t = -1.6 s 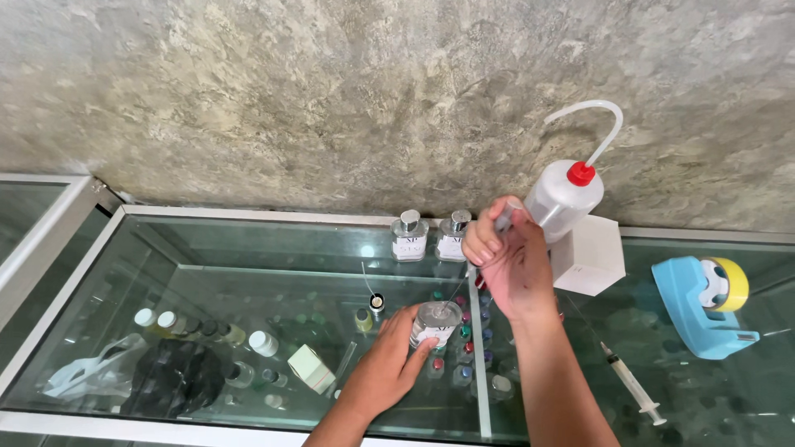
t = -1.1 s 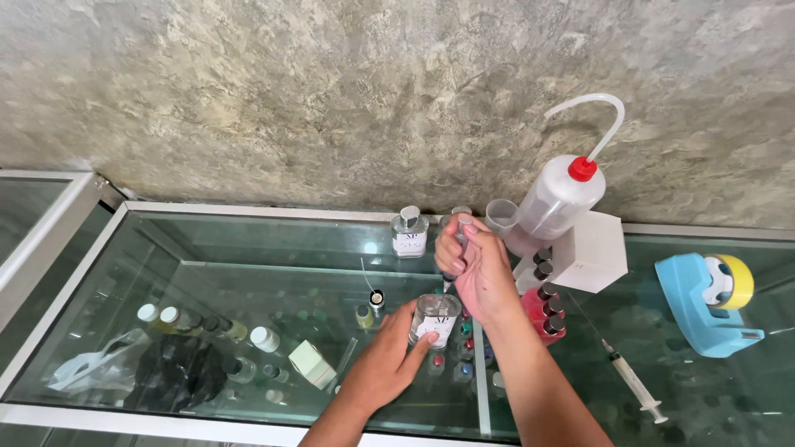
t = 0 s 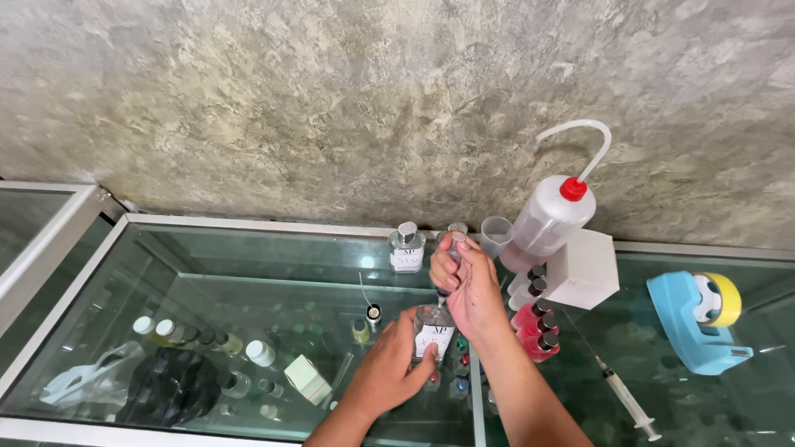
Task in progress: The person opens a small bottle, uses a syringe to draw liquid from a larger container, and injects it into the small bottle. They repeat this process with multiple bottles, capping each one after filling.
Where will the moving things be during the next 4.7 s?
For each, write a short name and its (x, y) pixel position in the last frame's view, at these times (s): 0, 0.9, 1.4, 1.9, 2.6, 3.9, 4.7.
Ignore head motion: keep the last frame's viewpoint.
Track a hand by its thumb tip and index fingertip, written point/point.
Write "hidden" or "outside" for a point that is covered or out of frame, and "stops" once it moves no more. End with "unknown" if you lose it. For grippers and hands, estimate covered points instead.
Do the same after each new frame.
clear plastic syringe: (451, 263) (456, 264) (455, 262) (461, 263) (462, 265) (467, 264) (465, 271)
left hand: (432, 347)/(428, 316) (436, 347)/(430, 316) (441, 347)/(430, 315) (454, 343)/(439, 314) (451, 346)/(446, 336) (452, 345)/(445, 336) (451, 346)/(453, 334)
right hand: (454, 244)/(444, 251) (463, 241)/(447, 246) (461, 241)/(442, 241) (470, 238)/(450, 237) (476, 235)/(454, 239) (481, 235)/(462, 240) (481, 240)/(463, 249)

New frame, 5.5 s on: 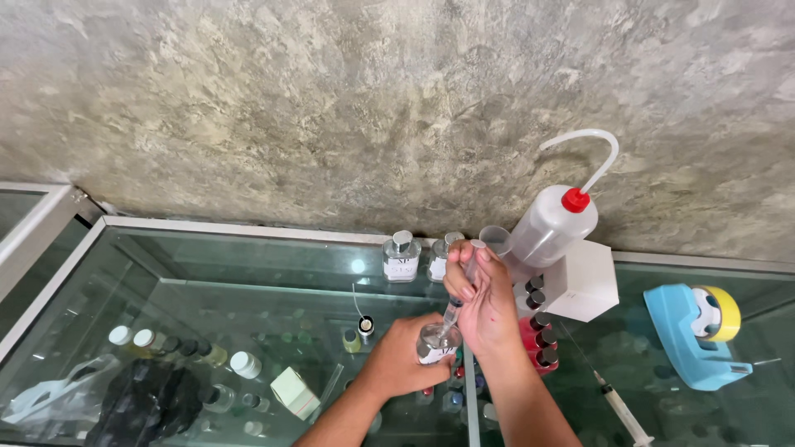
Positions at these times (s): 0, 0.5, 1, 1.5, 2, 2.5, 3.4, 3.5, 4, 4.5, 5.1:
right hand: (478, 252)/(464, 263) (478, 243)/(464, 252) (471, 242)/(459, 250) (477, 240)/(462, 249) (482, 239)/(462, 243) (478, 242)/(469, 241) (490, 241)/(475, 247) (492, 241)/(477, 247) (503, 240)/(488, 250) (497, 242)/(479, 243) (495, 244)/(473, 237)

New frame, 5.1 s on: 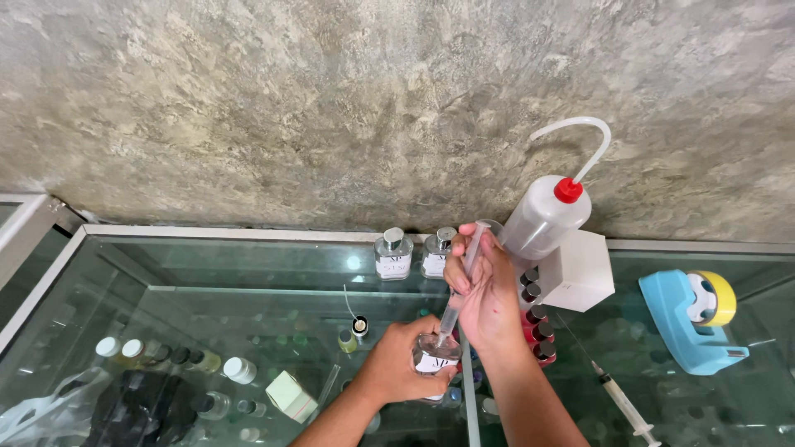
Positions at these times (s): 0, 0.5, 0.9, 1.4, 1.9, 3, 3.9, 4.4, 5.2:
clear plastic syringe: (462, 278) (461, 282) (476, 275) (570, 292) (592, 315) (468, 284) (463, 290) (459, 288) (439, 286)
left hand: (450, 370)/(447, 351) (449, 371)/(445, 348) (449, 374)/(447, 350) (449, 375)/(446, 349) (450, 381)/(445, 351) (451, 380)/(446, 349) (449, 377)/(447, 346) (448, 376)/(443, 344) (449, 369)/(439, 334)
right hand: (487, 240)/(463, 233) (484, 240)/(463, 239) (504, 229)/(478, 223) (648, 257)/(623, 249) (688, 297)/(660, 289) (487, 233)/(468, 259) (469, 262)/(471, 242) (464, 274)/(468, 239) (442, 254)/(420, 263)

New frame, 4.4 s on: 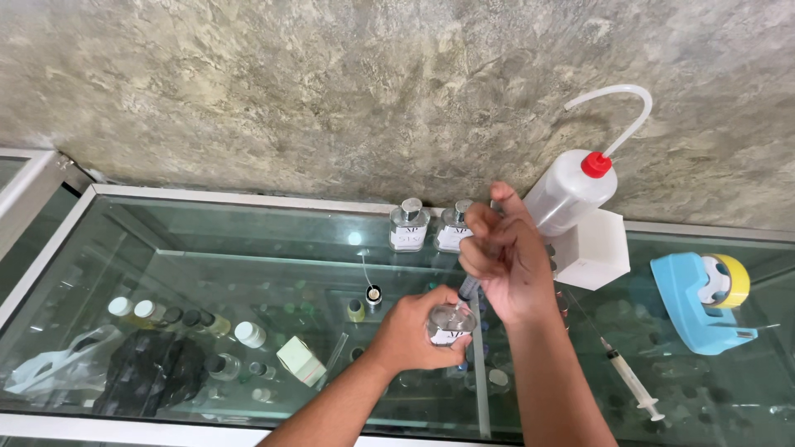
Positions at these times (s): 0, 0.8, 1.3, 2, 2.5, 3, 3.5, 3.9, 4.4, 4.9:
clear plastic syringe: (483, 256) (462, 253) (464, 252) (471, 250) (470, 249) (475, 253) (478, 253) (482, 256) (487, 264) (479, 263)
right hand: (488, 242)/(496, 206) (467, 221)/(444, 229) (478, 220)/(447, 219) (492, 217)/(461, 214) (489, 218)/(460, 218) (496, 216)/(463, 204) (498, 215)/(475, 221) (516, 213)/(470, 230) (512, 231)/(493, 228) (497, 243)/(481, 233)

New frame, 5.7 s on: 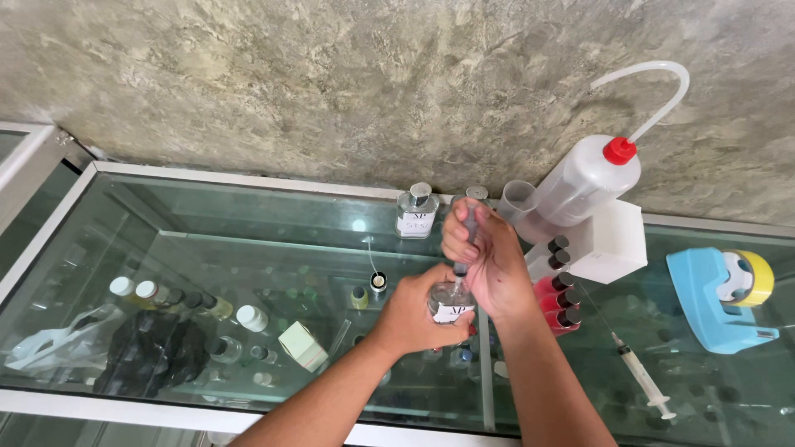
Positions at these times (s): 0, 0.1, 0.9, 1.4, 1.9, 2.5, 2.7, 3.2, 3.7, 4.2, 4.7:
right hand: (476, 208)/(460, 216) (478, 207)/(462, 215) (480, 204)/(462, 211) (483, 205)/(465, 210) (485, 202)/(466, 207) (486, 201)/(466, 207) (488, 200)/(466, 205) (492, 200)/(468, 205) (492, 208)/(473, 212) stops

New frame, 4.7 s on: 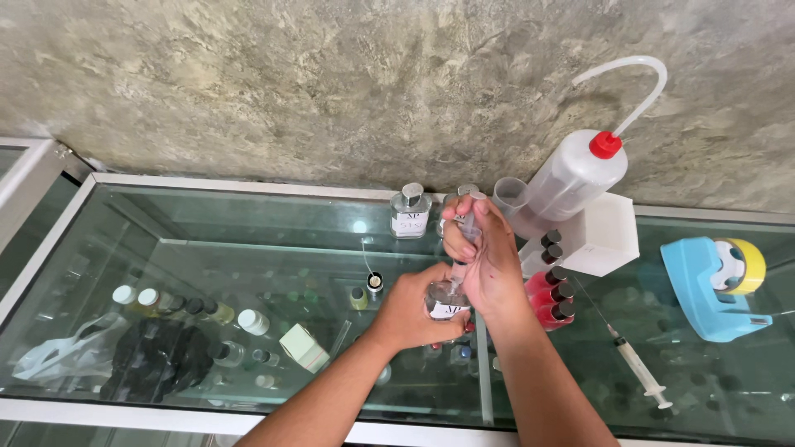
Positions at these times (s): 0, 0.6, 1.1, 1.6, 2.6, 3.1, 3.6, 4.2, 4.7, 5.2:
right hand: (479, 204)/(462, 213) (486, 205)/(474, 206) (487, 203)/(475, 216) (490, 204)/(475, 218) (487, 208)/(474, 221) (491, 206)/(478, 220) (491, 205)/(478, 218) (491, 206)/(469, 209) (495, 205)/(484, 217) (497, 203)/(486, 218)

